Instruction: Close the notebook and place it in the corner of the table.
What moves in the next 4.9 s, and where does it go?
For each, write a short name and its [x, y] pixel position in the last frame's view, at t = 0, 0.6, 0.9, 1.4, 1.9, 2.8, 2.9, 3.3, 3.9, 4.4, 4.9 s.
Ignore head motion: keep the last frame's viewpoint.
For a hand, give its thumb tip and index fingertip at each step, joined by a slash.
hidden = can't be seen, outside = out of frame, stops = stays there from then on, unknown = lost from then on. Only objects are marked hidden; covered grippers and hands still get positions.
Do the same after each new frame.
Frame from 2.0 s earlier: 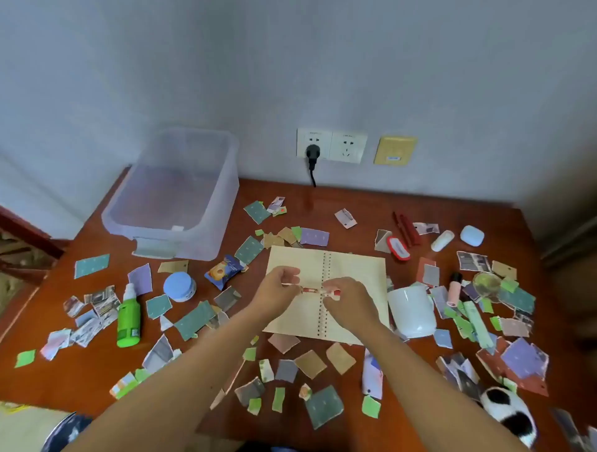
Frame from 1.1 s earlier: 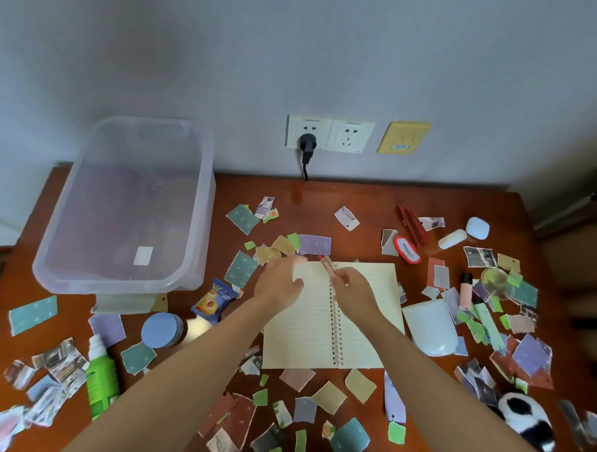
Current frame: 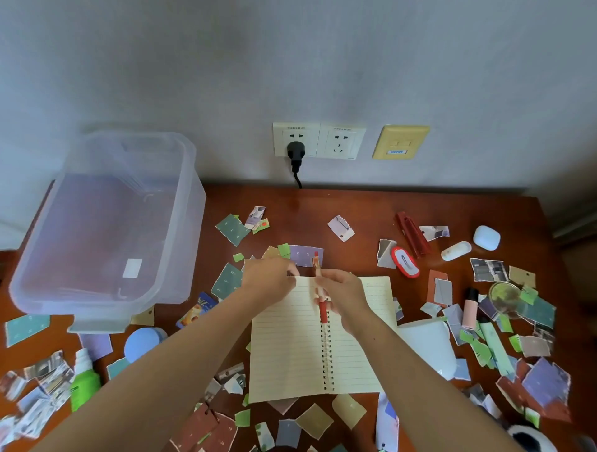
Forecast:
spiral notebook: [324, 336] [326, 338] [329, 340] [327, 340] [355, 337] [356, 331] [344, 326] [232, 301] outside [24, 220] [87, 223]
red pen with clip: [320, 289] [313, 284] [313, 289] [310, 303] [320, 292] [339, 269] [324, 261] [188, 219] outside outside [57, 176]
left hand: [287, 273]/[296, 279] [297, 270]/[299, 278] [297, 271]/[297, 282] [294, 267]/[291, 281] [330, 263]/[338, 280] [320, 272]/[328, 291] [307, 266]/[313, 279] [181, 238]/[191, 239] outside outside [44, 207]/[50, 196]
right hand: [315, 277]/[312, 274] [308, 270]/[310, 268] [310, 279]/[314, 277] [305, 289]/[310, 289] [355, 266]/[336, 280] [378, 298]/[386, 287] [367, 294]/[383, 281] [252, 255]/[253, 247] outside [35, 197]/[17, 183] [88, 199]/[109, 190]

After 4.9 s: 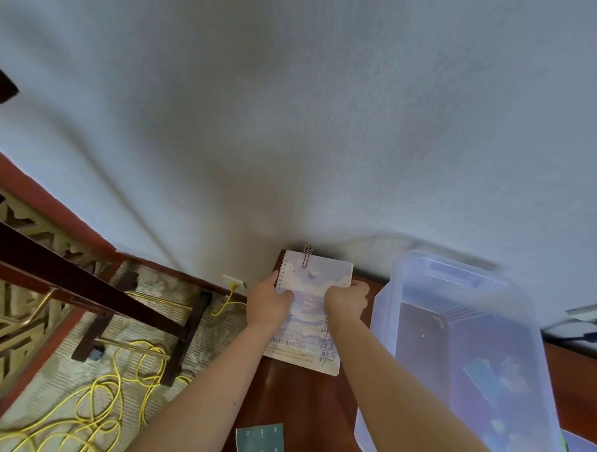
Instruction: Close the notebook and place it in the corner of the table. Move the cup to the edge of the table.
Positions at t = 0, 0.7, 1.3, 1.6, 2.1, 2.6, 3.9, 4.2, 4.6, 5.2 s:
spiral notebook: [309, 310] [306, 307] [295, 299] stops
left hand: [290, 290]/[295, 277] [292, 287]/[286, 265] [469, 400]/[487, 386] outside outside outside outside outside outside outside
right hand: [331, 292]/[347, 285] [326, 288]/[342, 277] [567, 446]/[556, 409] outside outside outside outside outside outside outside

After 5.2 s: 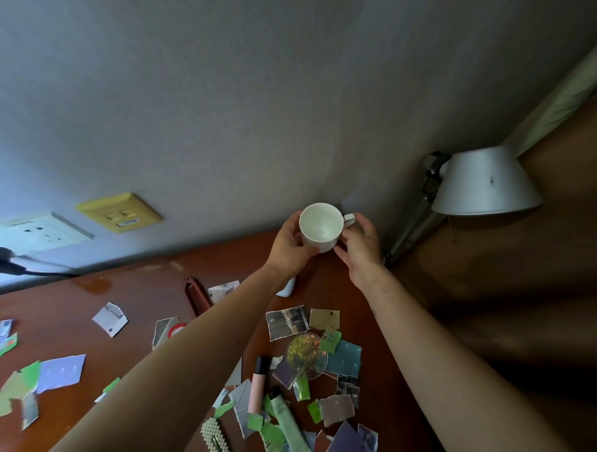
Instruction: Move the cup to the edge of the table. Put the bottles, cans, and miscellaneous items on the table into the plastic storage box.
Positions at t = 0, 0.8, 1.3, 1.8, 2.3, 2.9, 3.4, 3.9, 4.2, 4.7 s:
small white bottle: hidden hidden [237, 309] [118, 333] outside outside outside outside outside outside
light blue square case: [286, 287] [286, 287] [276, 290] [194, 318] outside outside outside outside outside outside
left hand: [317, 251]/[311, 215] [235, 303]/[244, 280] [238, 315]/[236, 297] [122, 326]/[108, 316] outside outside outside outside outside outside
right hand: [342, 229]/[353, 213] [274, 290]/[271, 260] [274, 300]/[272, 273] [178, 322]/[185, 294] outside outside outside outside outside outside

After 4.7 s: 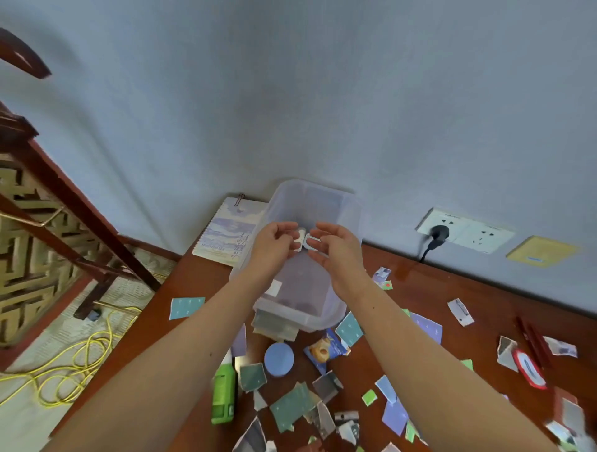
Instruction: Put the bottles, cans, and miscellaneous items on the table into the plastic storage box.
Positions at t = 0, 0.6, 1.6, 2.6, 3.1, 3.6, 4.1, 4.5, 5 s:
green spray bottle: [224, 390] hidden [230, 373] [233, 326] [288, 242] [294, 237] [290, 241] stops
round jar with blue lid: [279, 359] [279, 359] [275, 360] [271, 314] [315, 238] [304, 254] [302, 259] stops
blue snack packet: [325, 349] [325, 349] [325, 349] [325, 349] [325, 349] [325, 349] [325, 349] [325, 349] [340, 346]
left hand: [287, 239]/[295, 226] [280, 341]/[295, 328] [248, 379]/[226, 340] [224, 297]/[234, 295] [293, 226]/[293, 215] [295, 238]/[300, 230] [293, 234]/[297, 215] [319, 258]/[332, 241] [345, 364]/[357, 343]
right hand: [323, 244]/[316, 226] [346, 356]/[332, 345] [266, 375]/[266, 341] [277, 296]/[256, 319] [313, 228]/[313, 231] [300, 259]/[307, 244] [304, 249]/[308, 236] [371, 272]/[357, 250] [375, 364]/[364, 348]

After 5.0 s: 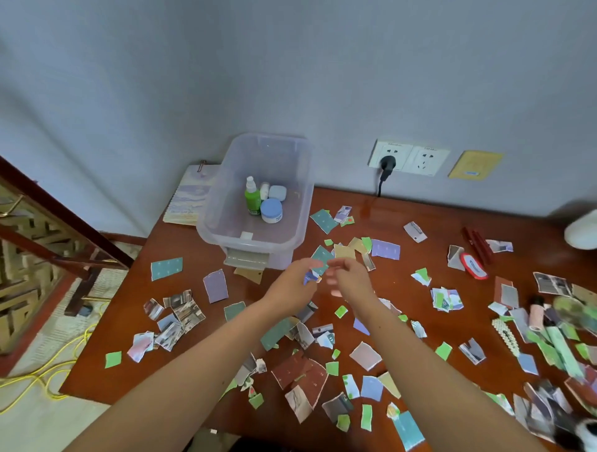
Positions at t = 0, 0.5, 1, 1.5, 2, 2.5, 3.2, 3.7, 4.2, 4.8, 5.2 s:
blue snack packet: [312, 275] [309, 280] [316, 277] [376, 262] [444, 258] [445, 256] [436, 226] [319, 169] [263, 214] [268, 231] [274, 233]
red and white oval item: [474, 266] [474, 266] [474, 266] [474, 266] [472, 262] [457, 265] [451, 236] [339, 171] [312, 202] [286, 232] [288, 224]
left hand: [311, 279]/[321, 262] [302, 296]/[305, 272] [312, 288]/[315, 266] [378, 263]/[382, 260] [447, 255]/[449, 252] [449, 254]/[445, 250] [435, 225]/[434, 218] [316, 168]/[318, 163] [266, 215]/[271, 217] [265, 227]/[273, 228] [283, 176]/[287, 170]
right hand: [338, 276]/[327, 265] [319, 289]/[313, 278] [321, 279]/[317, 274] [398, 276]/[386, 265] [486, 273]/[482, 261] [466, 269]/[469, 248] [460, 230]/[461, 225] [338, 168]/[340, 163] [272, 204]/[275, 191] [277, 218]/[278, 214] [320, 184]/[306, 175]

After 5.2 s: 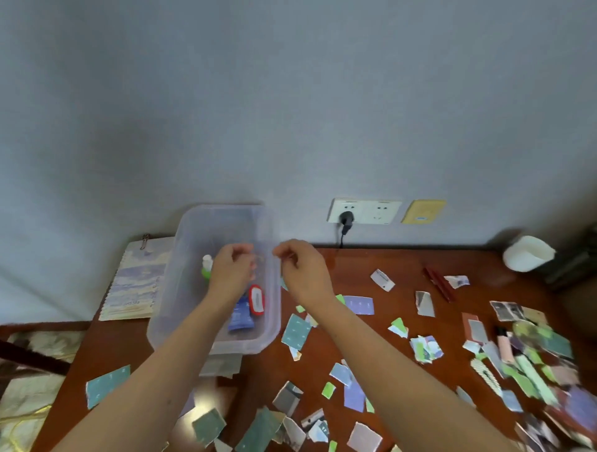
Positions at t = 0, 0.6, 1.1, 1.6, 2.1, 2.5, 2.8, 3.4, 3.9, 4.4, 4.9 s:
dark red folding comb: [439, 283] [439, 283] [439, 283] [439, 283] [439, 284] [435, 284] [431, 276] [378, 271] [239, 284] [207, 312] [210, 316]
pink tube with black cap: [505, 346] [505, 346] [502, 341] [500, 336] [475, 288] [455, 289] [470, 288] [435, 288] [287, 288] [232, 303] [216, 307]
left hand: [248, 256]/[251, 249] [444, 298]/[452, 292] [491, 323]/[494, 320] [469, 309]/[475, 307] [437, 286]/[426, 276] [436, 288]/[426, 283] [439, 272]/[442, 276] [377, 261]/[390, 272] [233, 274]/[250, 283] [210, 283]/[218, 296] [216, 259]/[241, 284]
right hand: [291, 262]/[274, 255] [476, 318]/[463, 307] [509, 338]/[508, 323] [494, 337]/[498, 324] [469, 286]/[458, 279] [451, 293]/[439, 284] [460, 287]/[448, 275] [414, 266]/[416, 270] [281, 283]/[277, 276] [234, 268]/[222, 290] [228, 266]/[213, 286]

